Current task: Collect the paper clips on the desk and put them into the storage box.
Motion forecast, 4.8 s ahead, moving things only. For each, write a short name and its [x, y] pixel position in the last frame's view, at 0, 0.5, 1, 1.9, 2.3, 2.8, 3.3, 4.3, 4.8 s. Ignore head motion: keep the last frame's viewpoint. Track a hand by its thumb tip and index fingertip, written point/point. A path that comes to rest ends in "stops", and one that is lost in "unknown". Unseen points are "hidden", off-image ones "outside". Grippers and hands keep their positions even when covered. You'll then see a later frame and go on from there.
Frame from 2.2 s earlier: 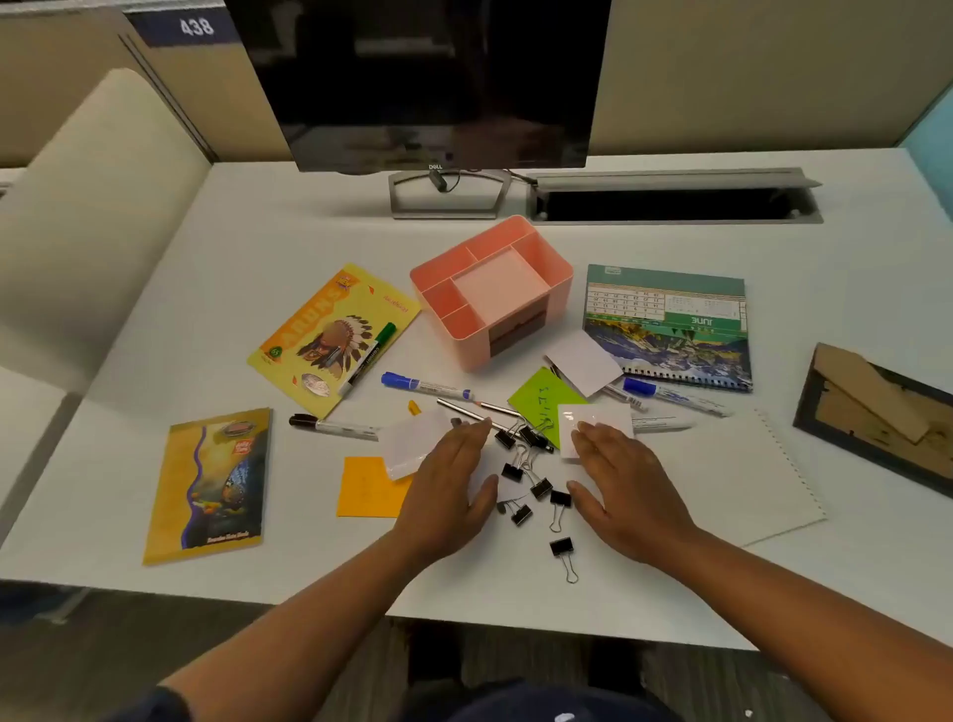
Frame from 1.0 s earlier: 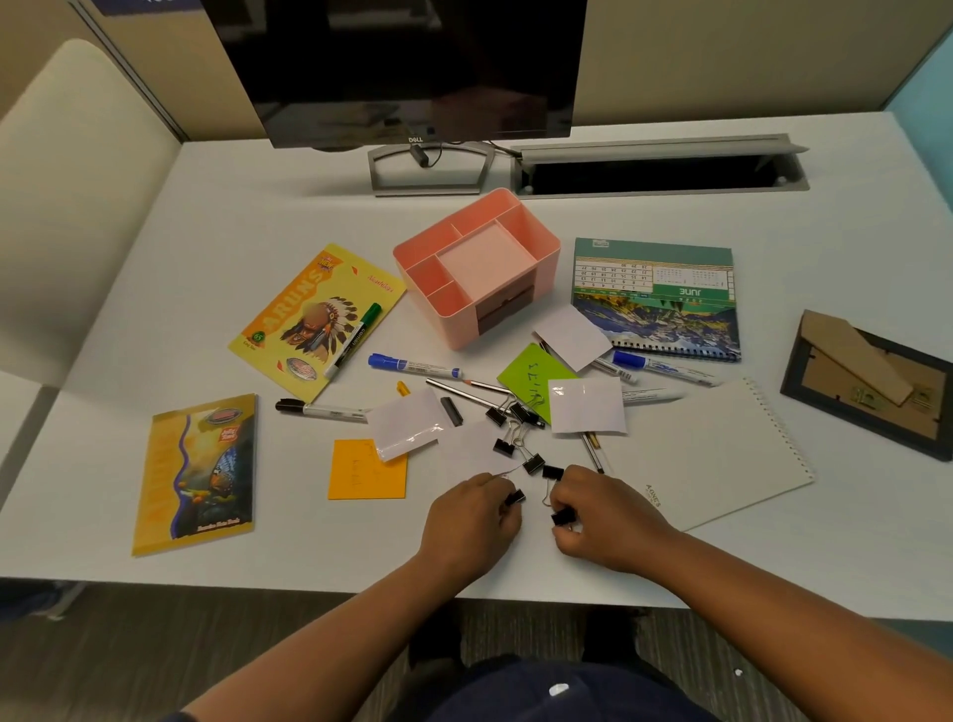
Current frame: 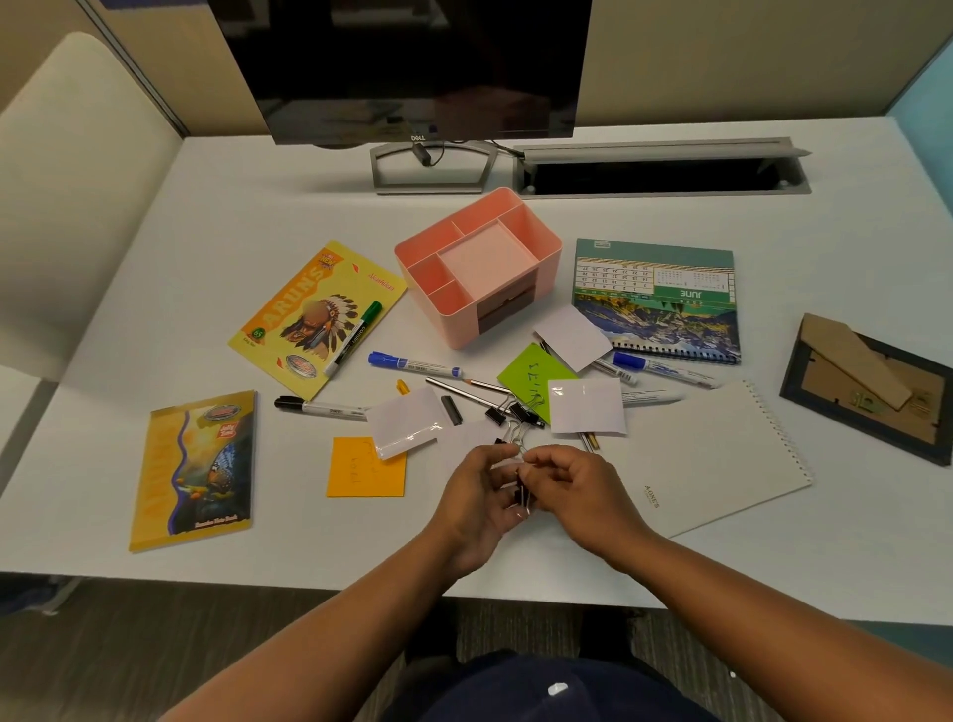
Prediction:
black binder clip: [503, 442] [503, 442] [503, 442] [503, 442] [503, 442] [497, 446] [515, 459] [511, 465] hidden
bunch of black binder clips: hidden [491, 501] [490, 499] [483, 490] [492, 484] [477, 490] stops
left hand: [504, 454]/[527, 456] [506, 474]/[509, 469] [498, 467]/[505, 463] [497, 456]/[501, 464] [497, 437]/[520, 457] [477, 455]/[493, 454] [479, 458]/[492, 455] [485, 454]/[505, 462] [481, 463]/[491, 476]
right hand: [525, 473]/[515, 460] [535, 483]/[528, 445] [557, 470]/[551, 456] [524, 474]/[532, 459] [504, 474]/[506, 461] [510, 457]/[489, 425] [516, 473]/[521, 471] [493, 467]/[499, 467] [524, 424]/[520, 411]

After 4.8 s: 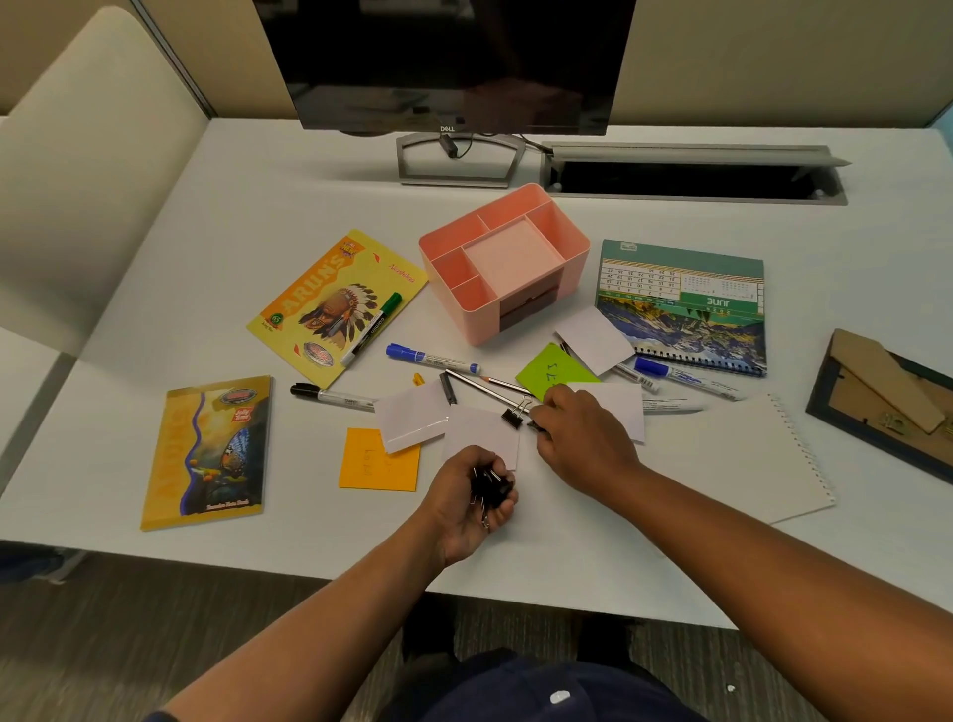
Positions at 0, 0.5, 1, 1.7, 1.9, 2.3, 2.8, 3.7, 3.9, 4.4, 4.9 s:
black binder clip: [536, 421] [515, 460] hidden hidden hidden hidden hidden hidden hidden hidden hidden
black binder clip: [553, 430] [556, 438] [558, 446] [515, 470] hidden hidden hidden hidden hidden hidden hidden
bunch of black binder clips: [490, 487] [498, 480] [497, 485] [501, 483] [497, 482] [488, 484] [486, 482] [541, 426] [569, 407] [595, 369] [575, 352]
left hand: [497, 463]/[507, 476] [501, 432]/[529, 451] [508, 464]/[512, 463] [511, 436]/[529, 447] [504, 444]/[520, 454] [498, 447]/[511, 459] [495, 447]/[511, 456] [521, 379]/[558, 399] [545, 383]/[567, 376] [610, 370]/[595, 325] [495, 314]/[508, 283]
right hand: [542, 426]/[537, 412] [523, 470]/[507, 455] [559, 456]/[558, 428] [510, 463]/[504, 449] [522, 441]/[512, 414] [535, 428]/[497, 406] [529, 437]/[519, 431] [556, 389]/[530, 393] [552, 370]/[520, 368] [596, 333]/[550, 341] [551, 318]/[559, 330]

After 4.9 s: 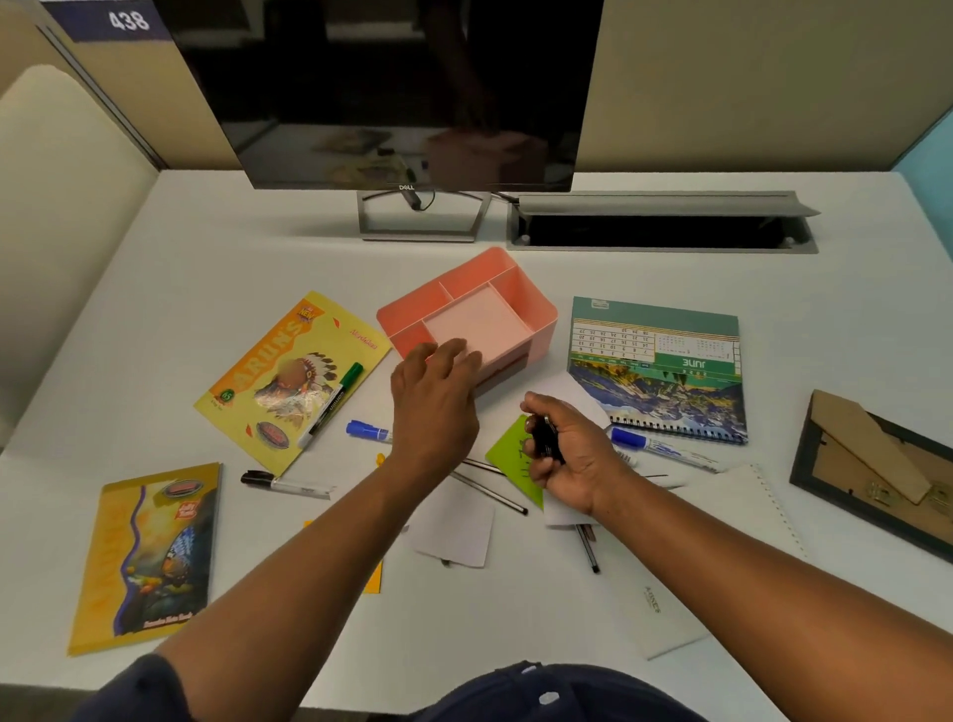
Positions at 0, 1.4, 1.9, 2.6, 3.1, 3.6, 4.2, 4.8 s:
small translucent drawer: [503, 371] [492, 378] [499, 391] [499, 398] [496, 404] [492, 382] [496, 391] [499, 392]
bunch of black binder clips: [545, 438] [507, 409] [521, 425] [529, 409] [530, 405] [516, 393] [500, 385] [504, 390]
left hand: [460, 394]/[472, 360] [452, 386]/[471, 355] [454, 385]/[471, 353] [454, 385]/[470, 353] [463, 380]/[463, 352] [509, 408]/[516, 409] [497, 418]/[499, 398] [516, 424]/[518, 401]
right hand: [518, 401]/[528, 412] [496, 382]/[501, 389] [506, 396]/[515, 409] [502, 408]/[507, 405] [518, 378]/[514, 384] [511, 370]/[504, 371] [520, 375]/[507, 368] [528, 402]/[523, 377]

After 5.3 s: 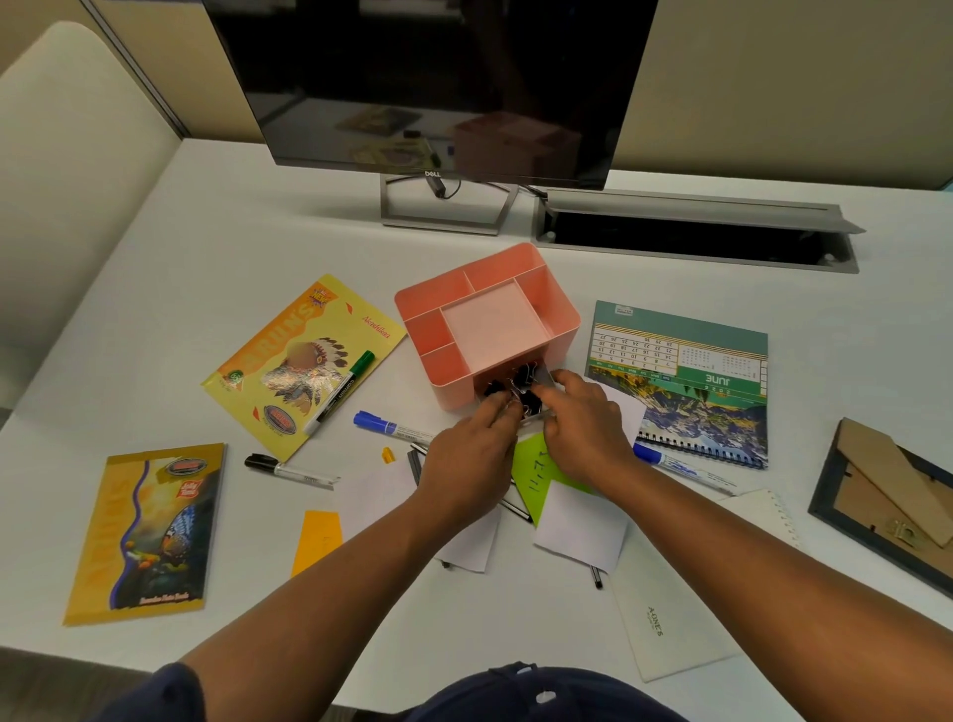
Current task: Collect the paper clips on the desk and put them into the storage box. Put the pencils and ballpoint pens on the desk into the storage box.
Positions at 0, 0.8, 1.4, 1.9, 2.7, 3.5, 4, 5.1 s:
pink storage box: [487, 323] [489, 319] [489, 315] [495, 321] [488, 343] stops
small translucent drawer: [514, 393] [522, 393] [517, 372] [486, 395] stops
silver ballpoint pen: [512, 508] [512, 508] [512, 508] [512, 508] [512, 508] [489, 536] [472, 523] [440, 420]
dark striped pencil: [492, 473] [492, 473] [492, 473] [492, 473] [492, 473] [502, 482] [489, 460] [475, 463]
left hand: [515, 438]/[519, 398] [491, 417]/[482, 362] [474, 383]/[481, 363] [473, 382]/[478, 364] [455, 430]/[463, 411] [468, 486]/[491, 478] [442, 496]/[474, 482] [468, 410]/[467, 387]
right hand: [551, 416]/[533, 389] [550, 399]/[554, 329] [551, 369]/[562, 332] [551, 377]/[559, 349] [547, 444]/[545, 407] [520, 482]/[518, 480] [508, 468]/[514, 480] [483, 433]/[478, 426]

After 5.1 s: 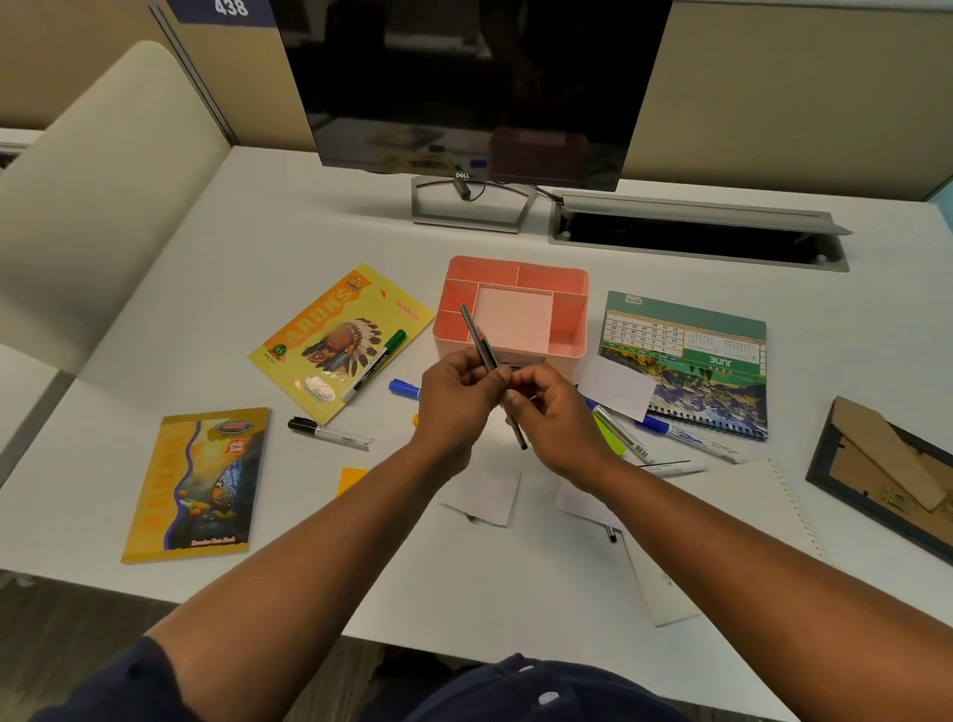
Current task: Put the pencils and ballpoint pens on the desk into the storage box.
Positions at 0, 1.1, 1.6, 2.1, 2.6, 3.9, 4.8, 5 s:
silver ballpoint pen: [484, 353] [449, 289] [423, 254] [451, 281] [429, 298] stops
dark striped pencil: [506, 408] [460, 315] [452, 320] [443, 326] [434, 331] stops
yellow pen: [415, 421] [415, 421] [415, 421] [415, 421] [415, 421] hidden [439, 300] [450, 313]
left hand: [498, 368]/[497, 349] [461, 312]/[464, 299] [435, 257]/[432, 250] [464, 297]/[460, 289] [445, 348]/[428, 334] [431, 414]/[421, 420] [431, 297]/[426, 300] [441, 315]/[436, 320]
right hand: [512, 388]/[506, 383] [551, 394]/[554, 337] [553, 395]/[553, 338] [554, 394]/[553, 338] [559, 396]/[554, 339] stops

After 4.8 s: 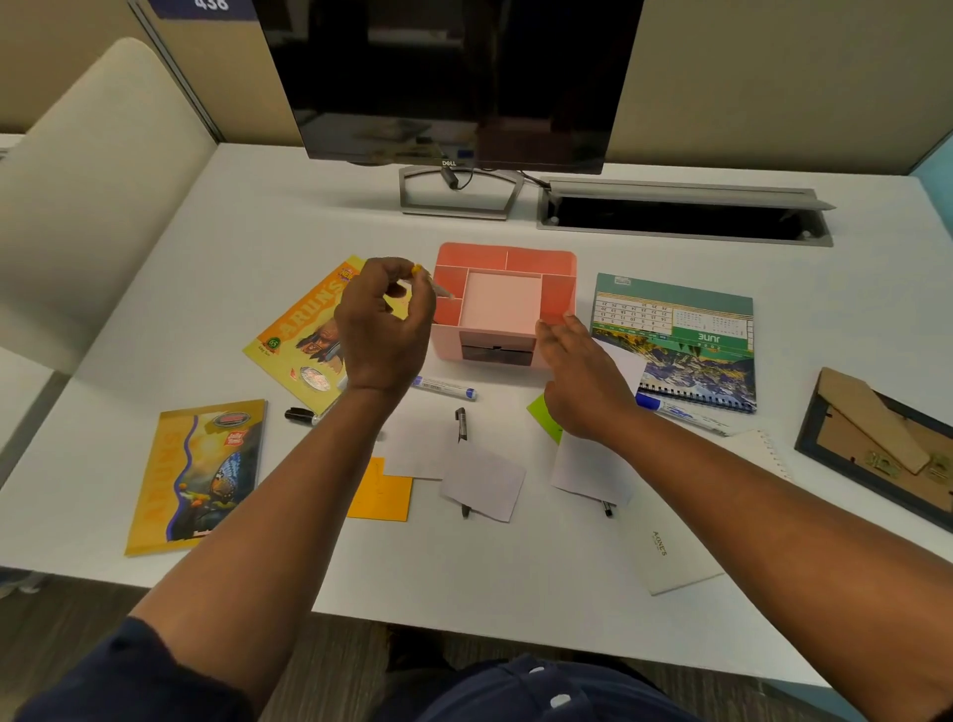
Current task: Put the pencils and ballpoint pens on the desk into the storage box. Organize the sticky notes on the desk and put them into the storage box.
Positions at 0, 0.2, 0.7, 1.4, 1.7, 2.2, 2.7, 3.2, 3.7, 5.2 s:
gray-capped pen: [462, 427] [462, 427] [462, 427] [460, 445] [458, 423] [448, 289] [447, 311] stops
white sticky note: [482, 481] [482, 481] [482, 481] [482, 481] [482, 481] [482, 481] [482, 481] [482, 481] [535, 478] [546, 538]
white sticky note: [590, 472] [590, 472] [590, 472] [590, 472] [590, 472] [590, 472] [590, 472] [590, 472] [586, 467] [539, 482]
left hand: [420, 280]/[415, 282] [431, 299]/[426, 304] [418, 295]/[424, 285] [464, 410]/[451, 411] [461, 379]/[459, 377] [430, 273]/[431, 275] [425, 334]/[435, 333] [510, 472]/[494, 430] [515, 479]/[498, 434] [506, 445]/[516, 439]
right hand: [558, 376]/[544, 319] [558, 374]/[545, 318] [558, 376]/[544, 318] [558, 375]/[545, 318] [558, 375]/[545, 319] [555, 377]/[544, 320] [554, 378]/[544, 320] [552, 382]/[542, 320] [579, 444]/[600, 391] [540, 450]/[536, 444]

